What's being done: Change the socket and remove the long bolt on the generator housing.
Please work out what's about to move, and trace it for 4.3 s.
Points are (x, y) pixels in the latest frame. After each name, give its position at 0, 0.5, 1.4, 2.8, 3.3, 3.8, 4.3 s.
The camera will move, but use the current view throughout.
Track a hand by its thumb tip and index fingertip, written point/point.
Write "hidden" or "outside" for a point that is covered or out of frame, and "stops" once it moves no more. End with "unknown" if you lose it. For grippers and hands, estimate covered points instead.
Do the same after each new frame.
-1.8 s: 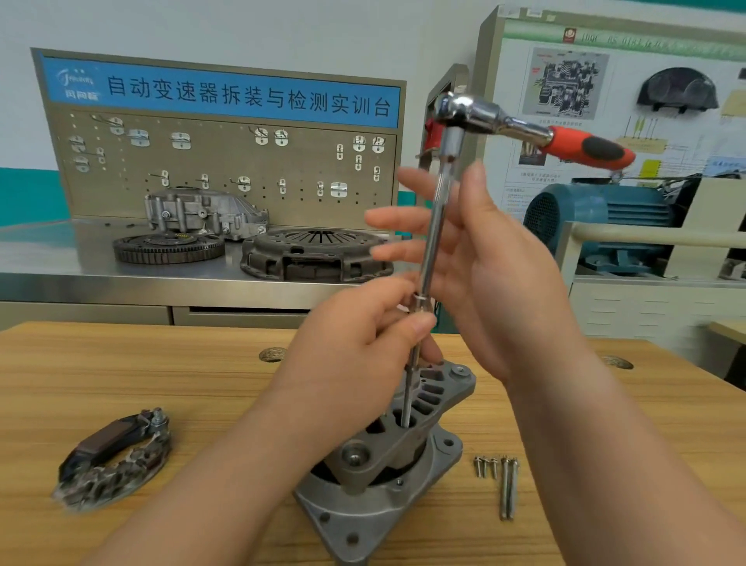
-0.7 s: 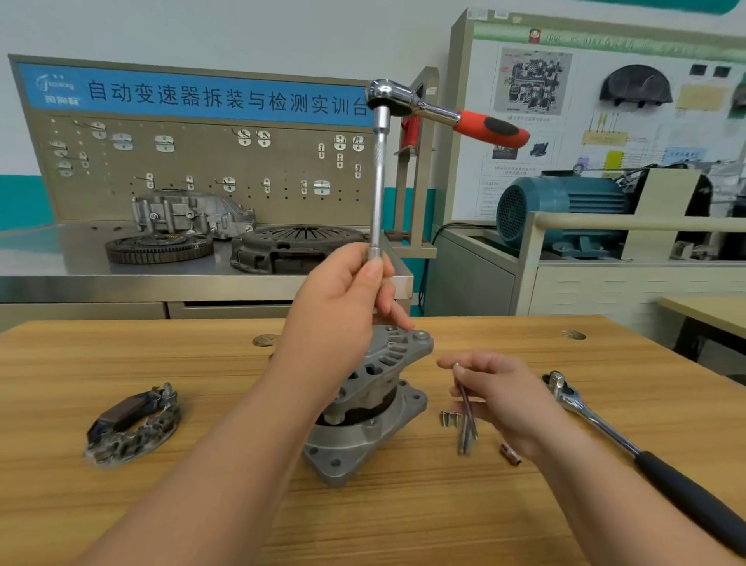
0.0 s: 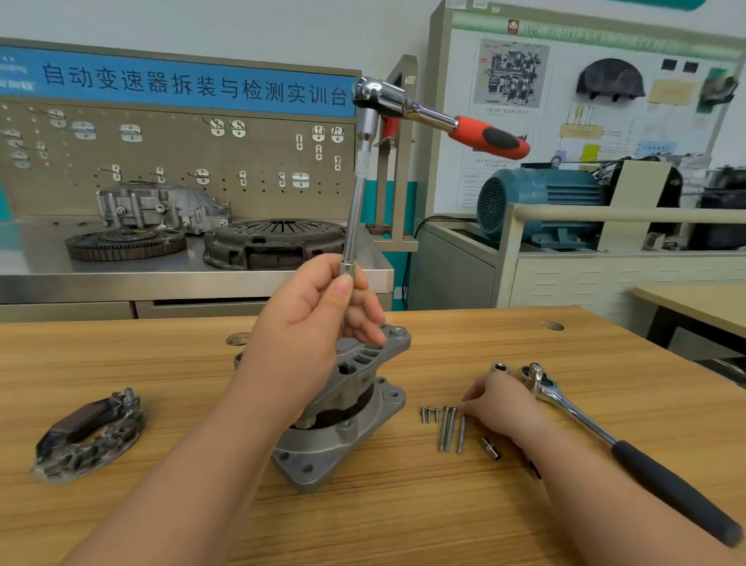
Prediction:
red-handled ratchet with extension and socket: (375, 99) (304, 61) (366, 174) (340, 207) (345, 205) (335, 205) (352, 202)
grey metal generator: (340, 408) (333, 399) (311, 410) stops
left hand: (343, 274)/(373, 289) (291, 261)/(323, 271) (340, 323)/(362, 310) (346, 353)/(362, 342) (346, 350)/(360, 352) (353, 352)/(358, 359) (352, 339)/(364, 343)
right hand: (459, 402)/(460, 402) (384, 357)/(366, 316) (362, 295)/(359, 258) (350, 183)/(329, 195) (358, 181)/(326, 196) (337, 186)/(313, 149) (368, 180)/(348, 146)

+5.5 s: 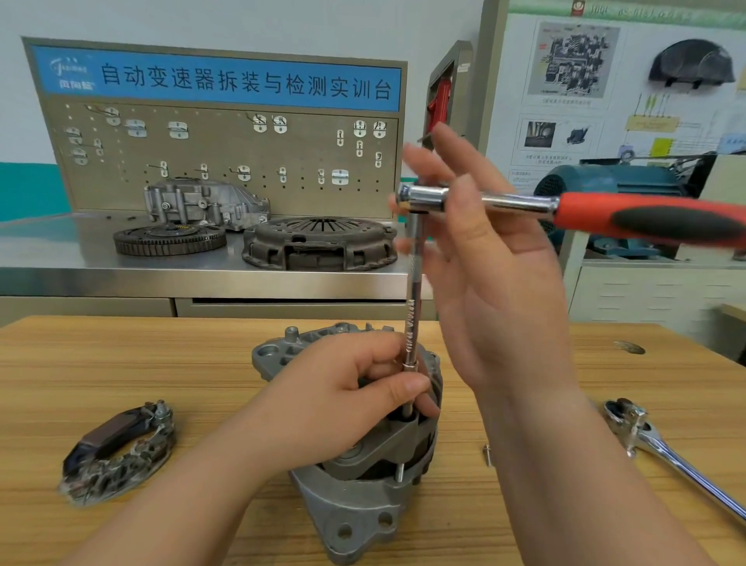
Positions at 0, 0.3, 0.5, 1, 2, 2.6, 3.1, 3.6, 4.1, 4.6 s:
red-handled ratchet with extension and socket: (424, 198) (458, 200) (434, 196) (427, 197) (430, 197) (447, 198) (449, 197) (429, 194) stops
left hand: (430, 373)/(437, 377) (424, 373)/(438, 382) (423, 374)/(426, 385) (431, 374)/(421, 384) (429, 370)/(441, 380) (437, 374)/(440, 383) (425, 370)/(437, 384) (424, 371)/(430, 382) (426, 378)/(433, 389) (442, 364)/(431, 393)
right hand: (447, 173)/(414, 135) (484, 180)/(401, 171) (435, 170)/(425, 122) (434, 172)/(428, 119) (479, 160)/(414, 137) (489, 163)/(398, 159) (489, 162)/(406, 157) (474, 163)/(417, 138) (468, 164)/(399, 144) (469, 160)/(419, 135)

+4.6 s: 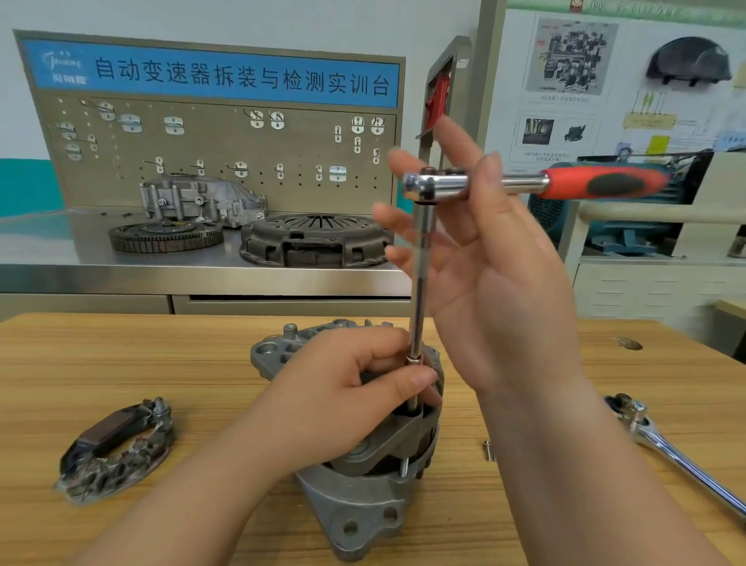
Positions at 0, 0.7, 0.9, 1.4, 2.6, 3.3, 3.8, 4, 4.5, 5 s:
red-handled ratchet with extension and socket: (432, 187) (429, 183) (439, 184) (442, 182) (438, 180) (459, 181) (438, 180) (442, 178) (428, 177) (439, 177)
left hand: (445, 360)/(433, 389) (436, 367)/(441, 374) (429, 367)/(444, 374) (436, 369)/(440, 380) (433, 365)/(446, 371) (433, 367)/(456, 377) (436, 366)/(459, 373) (439, 361)/(451, 375) (436, 362)/(443, 378) (443, 359)/(435, 377)
right hand: (474, 153)/(423, 127) (466, 159)/(430, 116) (480, 156)/(415, 145) (480, 156)/(419, 140) (473, 160)/(446, 112) (502, 155)/(423, 143) (482, 154)/(426, 134) (464, 159)/(439, 116) (460, 159)/(430, 123) (466, 157)/(441, 108)

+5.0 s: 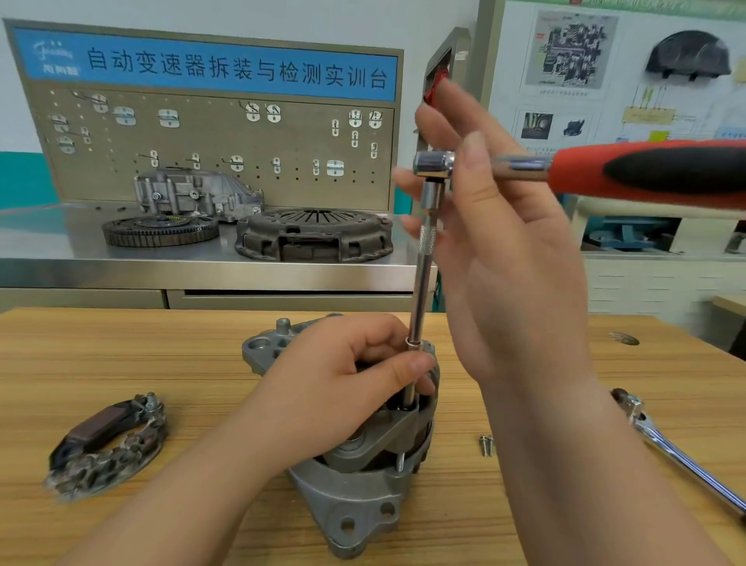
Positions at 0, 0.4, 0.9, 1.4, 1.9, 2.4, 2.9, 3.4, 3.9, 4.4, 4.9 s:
red-handled ratchet with extension and socket: (435, 165) (428, 166) (432, 164) (425, 164) (430, 163) (426, 164) (433, 163) (445, 165) (438, 161) (463, 163) (450, 160)
left hand: (439, 353)/(430, 372) (434, 358)/(440, 380) (443, 347)/(436, 370) (434, 353)/(437, 357) (433, 353)/(437, 358) (434, 361)/(439, 353) (435, 354)/(446, 361) (431, 357)/(446, 369) (433, 355)/(442, 360) (423, 355)/(445, 356) (424, 351)/(443, 365)
right hand: (462, 143)/(436, 92) (451, 149)/(429, 100) (460, 148)/(436, 97) (441, 151)/(427, 91) (467, 134)/(435, 78) (475, 134)/(414, 106) (480, 134)/(421, 102) (476, 138)/(389, 125) (470, 142)/(406, 124) (497, 141)/(418, 129) (494, 136)/(426, 123)

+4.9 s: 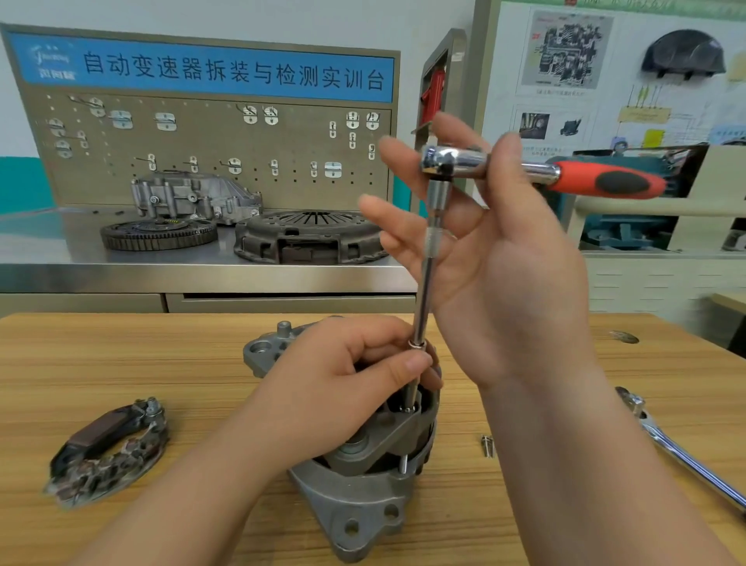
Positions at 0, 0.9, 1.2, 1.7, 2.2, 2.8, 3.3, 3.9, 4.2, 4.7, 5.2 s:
red-handled ratchet with extension and socket: (450, 162) (461, 163) (435, 160) (442, 160) (439, 161) (456, 159) (442, 157) (429, 156) (441, 155) stops
left hand: (425, 353)/(444, 366) (434, 361)/(448, 361) (439, 351)/(444, 362) (440, 349)/(449, 354) (434, 354)/(448, 350) (437, 357)/(452, 368) (436, 356)/(450, 359) (446, 357)/(447, 359) (432, 356)/(446, 366) (435, 358)/(441, 371) (435, 340)/(443, 355)
right hand: (494, 138)/(425, 126) (493, 140)/(415, 132) (468, 135)/(432, 94) (489, 134)/(440, 108) (488, 134)/(419, 111) (491, 132)/(422, 122) (482, 134)/(427, 115) (455, 142)/(428, 95) (482, 131)/(415, 115) (478, 139)/(418, 114) (479, 136)/(442, 106)

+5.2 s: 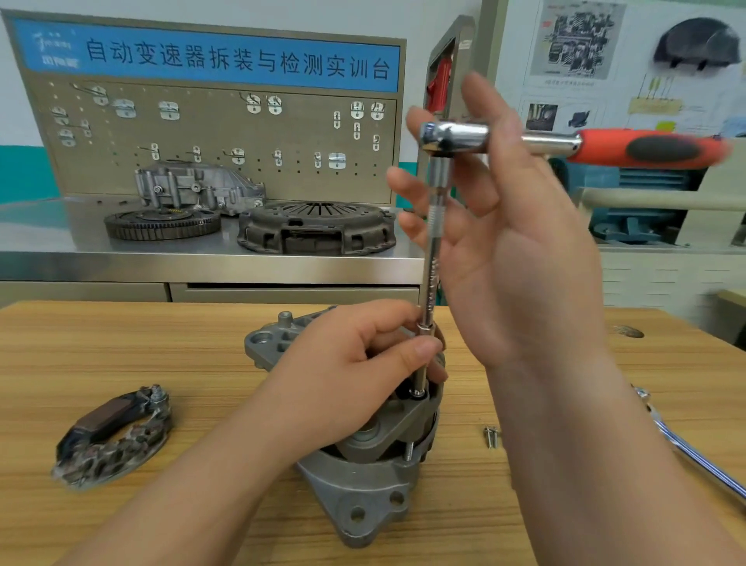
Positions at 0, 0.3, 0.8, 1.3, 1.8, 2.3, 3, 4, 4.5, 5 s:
red-handled ratchet with extension and socket: (451, 138) (455, 137) (424, 141) (446, 141) (473, 142) (454, 139) (452, 138) (460, 136) (457, 137) (471, 140)
left hand: (441, 328)/(449, 344) (451, 325)/(457, 341) (452, 344)/(452, 349) (448, 340)/(451, 358) (445, 335)/(459, 340) (434, 346)/(433, 355) (444, 339)/(448, 346) (444, 342)/(443, 363) (445, 337)/(456, 347) (451, 345)/(465, 354)
right hand: (490, 118)/(452, 87) (503, 120)/(453, 85) (463, 107)/(394, 82) (504, 107)/(424, 71) (528, 106)/(446, 86) (505, 105)/(419, 85) (463, 114)/(441, 39) (504, 97)/(471, 42) (513, 101)/(444, 72) (521, 112)/(435, 92)

